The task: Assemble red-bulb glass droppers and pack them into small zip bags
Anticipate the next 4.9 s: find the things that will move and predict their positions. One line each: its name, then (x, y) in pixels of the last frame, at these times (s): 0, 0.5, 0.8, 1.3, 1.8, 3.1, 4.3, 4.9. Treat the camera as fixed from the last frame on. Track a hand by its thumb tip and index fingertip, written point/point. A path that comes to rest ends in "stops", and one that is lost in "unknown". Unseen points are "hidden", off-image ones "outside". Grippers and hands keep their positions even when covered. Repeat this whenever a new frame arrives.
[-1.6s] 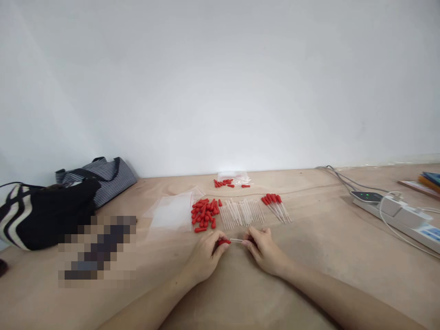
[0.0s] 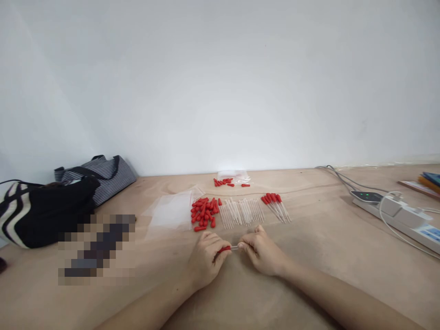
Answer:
red rubber bulb: (225, 248) (226, 250) (226, 246) (260, 196) stops
glass dropper tube: (239, 247) (239, 249) (239, 245) (268, 206) (266, 208) stops
glass dropper tube: hidden hidden hidden hidden hidden (246, 238) (239, 240) (240, 246)
left hand: (231, 249)/(231, 254) (231, 250)/(232, 256) (229, 247)/(230, 251) (219, 236)/(220, 223) (210, 231)/(212, 227) (217, 244)/(221, 239) (226, 241)/(230, 242) (231, 247)/(231, 251)
right hand: (241, 245)/(245, 258) (240, 245)/(242, 260) (240, 243)/(239, 254) (267, 207)/(265, 211) (268, 209)/(269, 213) (256, 239)/(255, 240) (243, 240)/(240, 246) (246, 246)/(243, 252)

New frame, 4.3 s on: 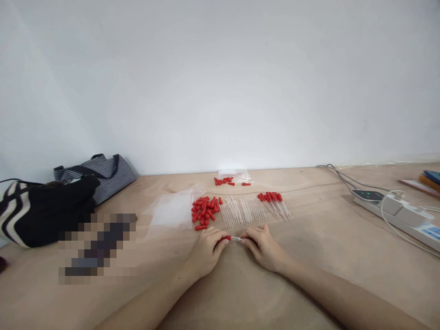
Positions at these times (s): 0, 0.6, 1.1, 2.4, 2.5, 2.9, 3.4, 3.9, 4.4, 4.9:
red rubber bulb: (225, 238) (227, 245) (229, 247) (227, 237) (235, 215) (268, 195) (268, 195) hidden hidden hidden
glass dropper tube: (240, 238) (240, 245) (239, 246) (241, 237) (249, 223) (273, 204) hidden hidden hidden hidden
glass dropper tube: hidden hidden hidden hidden hidden hidden hidden hidden (256, 202) (246, 242)
left hand: (227, 240)/(231, 241) (232, 246)/(232, 250) (234, 246)/(233, 251) (229, 238)/(232, 233) (223, 234)/(224, 218) (213, 231)/(215, 226) (211, 230)/(213, 225) (207, 219)/(211, 214) (205, 217)/(206, 219) (211, 227)/(211, 226)
right hand: (244, 239)/(241, 245) (247, 244)/(243, 251) (245, 246)/(242, 252) (249, 237)/(246, 241) (255, 225)/(255, 229) (273, 203)/(274, 211) (270, 203)/(276, 211) (262, 206)/(264, 210) (259, 203)/(260, 207) (252, 241)/(252, 245)

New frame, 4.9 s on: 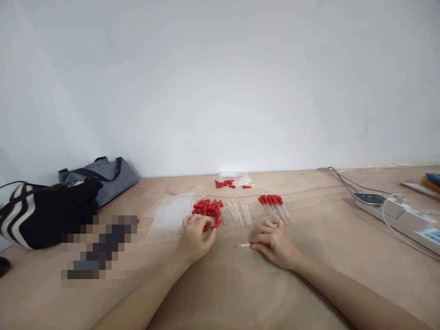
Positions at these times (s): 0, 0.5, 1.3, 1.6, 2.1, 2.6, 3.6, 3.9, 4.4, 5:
red rubber bulb: (208, 227) (230, 243) (229, 240) (230, 244) (231, 247) (232, 247) (259, 200) stops
glass dropper tube: (247, 245) (246, 245) (242, 243) (242, 245) (241, 248) (241, 247) (264, 209) (265, 209) stops
red rubber bulb: hidden (221, 220) (221, 220) (221, 220) (221, 220) (221, 220) (221, 220) (220, 219) (223, 219) (228, 232)
left hand: (212, 230)/(213, 229) (232, 245)/(235, 245) (230, 240)/(233, 243) (232, 244)/(233, 248) (235, 248)/(235, 253) (236, 248)/(235, 251) (218, 228)/(217, 226) (222, 222)/(217, 225) (218, 223)/(218, 226) (242, 262)/(243, 252)
right hand: (253, 244)/(253, 248) (250, 243)/(249, 248) (249, 245)/(242, 245) (252, 246)/(241, 244) (247, 247)/(243, 252) (244, 244)/(242, 253) (265, 207)/(266, 210) (263, 209)/(263, 214) (262, 208)/(261, 212) (259, 231)/(252, 228)

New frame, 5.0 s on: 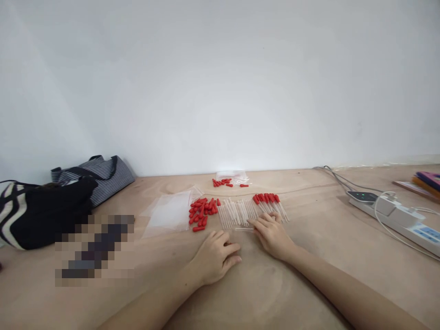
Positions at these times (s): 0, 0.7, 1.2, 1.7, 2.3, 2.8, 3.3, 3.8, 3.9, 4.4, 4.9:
red rubber bulb: (225, 231) (232, 249) (227, 240) (225, 242) (228, 247) (228, 249) (226, 244) (269, 195) (268, 195) (266, 197) hidden
glass dropper tube: (245, 229) (247, 239) (243, 239) (240, 242) (241, 245) (240, 248) (239, 245) (277, 206) (276, 207) hidden hidden
left hand: (239, 260)/(240, 251) (230, 250)/(234, 249) (227, 244)/(228, 244) (227, 242)/(229, 246) (230, 247)/(232, 252) (233, 250)/(232, 254) (232, 247)/(233, 236) (212, 232)/(214, 222) (212, 231)/(213, 223) (212, 231)/(214, 220) (206, 222)/(201, 223)
right hand: (256, 229)/(249, 226) (253, 240)/(250, 243) (251, 241)/(245, 243) (254, 245)/(242, 243) (253, 246)/(244, 249) (245, 246)/(244, 254) (244, 244)/(244, 248) (277, 207)/(277, 213) (276, 207)/(276, 214) (267, 208)/(269, 213) (260, 207)/(257, 209)

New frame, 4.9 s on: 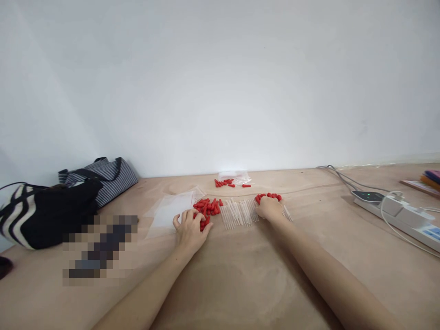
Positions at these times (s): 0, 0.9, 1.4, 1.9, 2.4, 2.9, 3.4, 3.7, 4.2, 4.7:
red rubber bulb: (205, 223) (230, 242) (233, 240) (232, 237) (232, 238) (232, 242) (233, 247) (233, 248) (236, 220) (263, 198)
glass dropper tube: hidden (249, 243) (248, 240) (246, 238) (244, 240) (244, 243) (243, 246) (242, 247) (251, 226) (270, 208)
left hand: (209, 222)/(204, 223) (232, 246)/(234, 239) (231, 240)/(236, 241) (230, 238)/(236, 239) (230, 239)/(236, 242) (234, 242)/(235, 247) (237, 246)/(236, 251) (237, 247)/(237, 252) (231, 241)/(228, 222) (214, 231)/(213, 217)
right hand: (262, 207)/(260, 209) (255, 244)/(255, 241) (254, 238)/(251, 242) (253, 239)/(249, 243) (251, 244)/(244, 243) (255, 244)/(243, 243) (249, 245)/(245, 251) (247, 246)/(245, 255) (259, 227)/(255, 229) (272, 209)/(271, 214)

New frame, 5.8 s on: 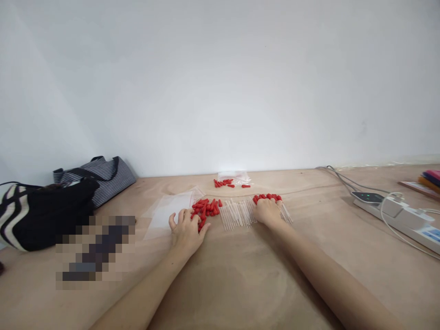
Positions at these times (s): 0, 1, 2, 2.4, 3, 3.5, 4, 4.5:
red rubber bulb: (201, 225) (228, 244) (231, 241) (230, 244) (231, 248) (230, 243) (278, 195) (280, 198)
glass dropper tube: hidden (248, 243) (244, 242) (242, 245) (241, 247) (243, 244) (286, 207) (287, 210)
left hand: (207, 223)/(200, 225) (229, 247)/(233, 238) (231, 239)/(236, 244) (233, 243)/(234, 249) (235, 247)/(236, 253) (233, 242)/(235, 244) (209, 230)/(210, 219) (204, 230)/(202, 226)
right hand: (258, 205)/(258, 208) (251, 245)/(249, 241) (250, 245)/(245, 246) (252, 245)/(244, 249) (247, 247)/(243, 252) (249, 244)/(245, 246) (286, 206)/(283, 210) (285, 209)/(284, 210)

